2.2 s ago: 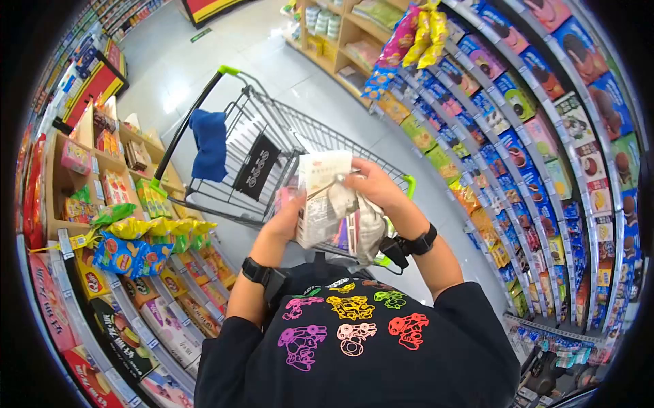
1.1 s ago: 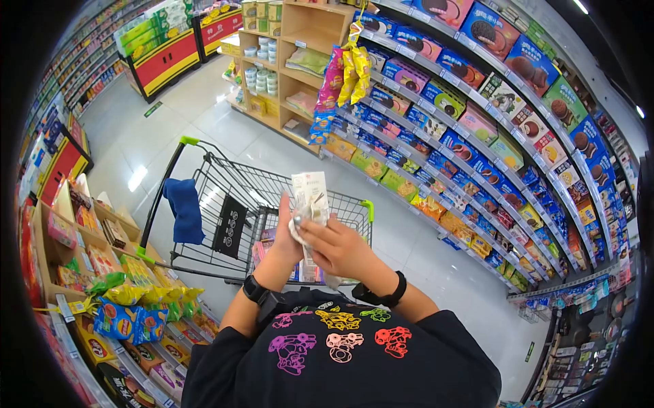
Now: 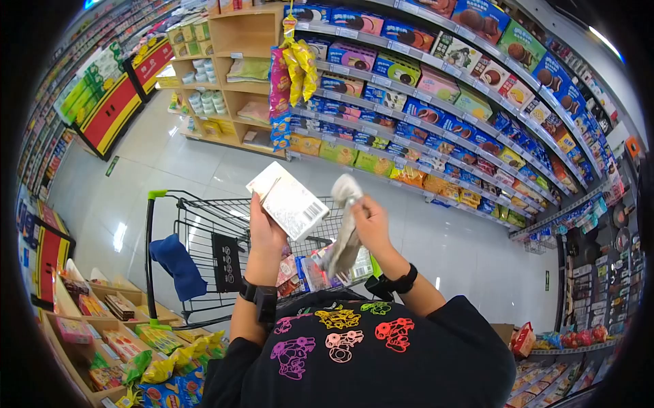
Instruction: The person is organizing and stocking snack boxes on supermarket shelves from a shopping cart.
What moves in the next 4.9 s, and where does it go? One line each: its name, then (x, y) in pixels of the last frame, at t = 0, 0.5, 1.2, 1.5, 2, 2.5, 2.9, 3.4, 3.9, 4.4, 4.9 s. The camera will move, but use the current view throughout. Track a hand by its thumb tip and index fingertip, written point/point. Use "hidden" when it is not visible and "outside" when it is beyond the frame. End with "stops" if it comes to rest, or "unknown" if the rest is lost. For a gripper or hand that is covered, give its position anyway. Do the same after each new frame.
white biscuit stick box: (288, 200) (311, 206) (322, 222) (331, 245) (353, 254) (359, 251) stops
grey wiping cloth: (344, 226) (342, 216) (346, 262) (370, 263) (376, 287) (384, 283) (305, 293) (291, 310) (285, 300) (279, 276) (332, 253)
pink Pejoy snack box: hidden hidden hidden hidden (280, 271) (280, 271) (280, 271) (276, 271) (274, 267) (252, 262) (313, 256)
left hand: (256, 192)/(274, 180) (286, 200)/(302, 188) (300, 208)/(315, 204) (322, 233)/(324, 232) (348, 265)/(346, 245) (358, 268)/(353, 247) (278, 268)/(281, 268) (266, 285)/(269, 283) (260, 276)/(265, 283) (246, 252)/(248, 259) (302, 242)/(319, 232)
right hand: (349, 212)/(349, 201) (344, 233)/(335, 213) (341, 234)/(334, 220) (349, 254)/(345, 245) (366, 263)/(369, 245) (377, 274)/(372, 269) (285, 277)/(290, 283) (273, 287)/(275, 290) (261, 283)/(274, 288) (261, 273)/(266, 275) (325, 249)/(318, 226)

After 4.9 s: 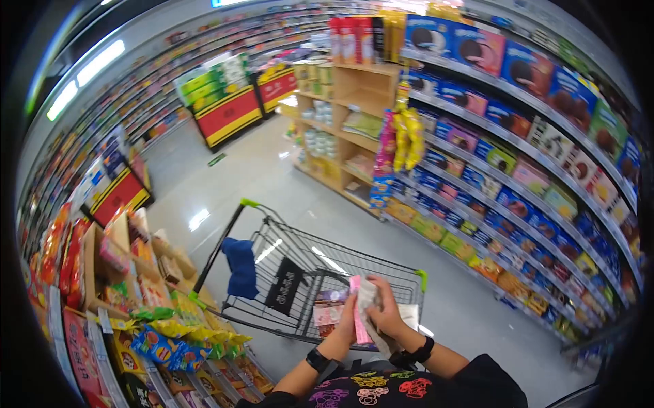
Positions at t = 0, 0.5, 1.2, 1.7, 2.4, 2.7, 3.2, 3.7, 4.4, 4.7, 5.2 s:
grey wiping cloth: (372, 311) (436, 334) (437, 335) (434, 348) (469, 317) (473, 320) (428, 359) (408, 363) (356, 345) (343, 335) (325, 321)
pink Pejoy snack box: (359, 309) (413, 316) (410, 305) (421, 302) (456, 311) (452, 316) (419, 322) (389, 329) (352, 311) (354, 314) (353, 309)
left hand: (354, 293)/(372, 290) (421, 332)/(430, 299) (419, 303)/(407, 282) (433, 306)/(437, 300) (458, 338)/(461, 296) (451, 340)/(457, 301) (420, 304)/(431, 309) (384, 318)/(385, 316) (346, 309)/(354, 316) (346, 314)/(349, 324) (317, 311)/(314, 315)
right hand: (368, 305)/(371, 284) (435, 318)/(442, 297) (441, 326)/(443, 312) (434, 337)/(441, 310) (475, 313)/(477, 299) (481, 326)/(476, 311) (426, 330)/(419, 332) (398, 338)/(403, 334) (347, 320)/(354, 315) (349, 328)/(352, 327) (324, 306)/(342, 303)

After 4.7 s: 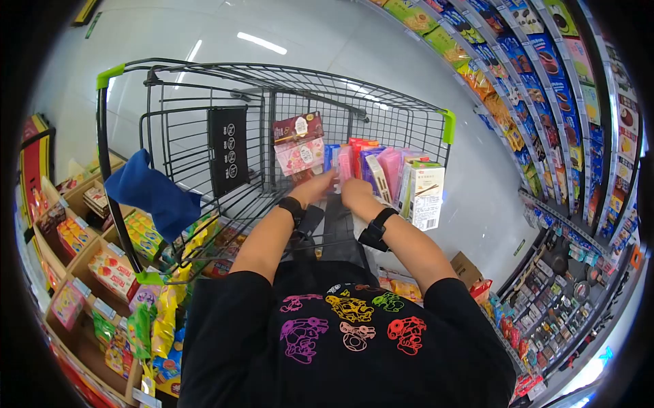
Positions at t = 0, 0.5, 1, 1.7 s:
grey wiping cloth: (342, 212) (304, 180) (302, 186) (381, 261)
pale pink strawberry snack box: (300, 156) (296, 152) (281, 168) (362, 217)
left hand: (334, 170)/(338, 177) (285, 160)/(279, 160) (272, 184)/(263, 180) (343, 285)/(343, 263)
right hand: (345, 196)/(348, 189) (295, 157)/(317, 142) (289, 157)/(282, 162) (389, 251)/(372, 233)

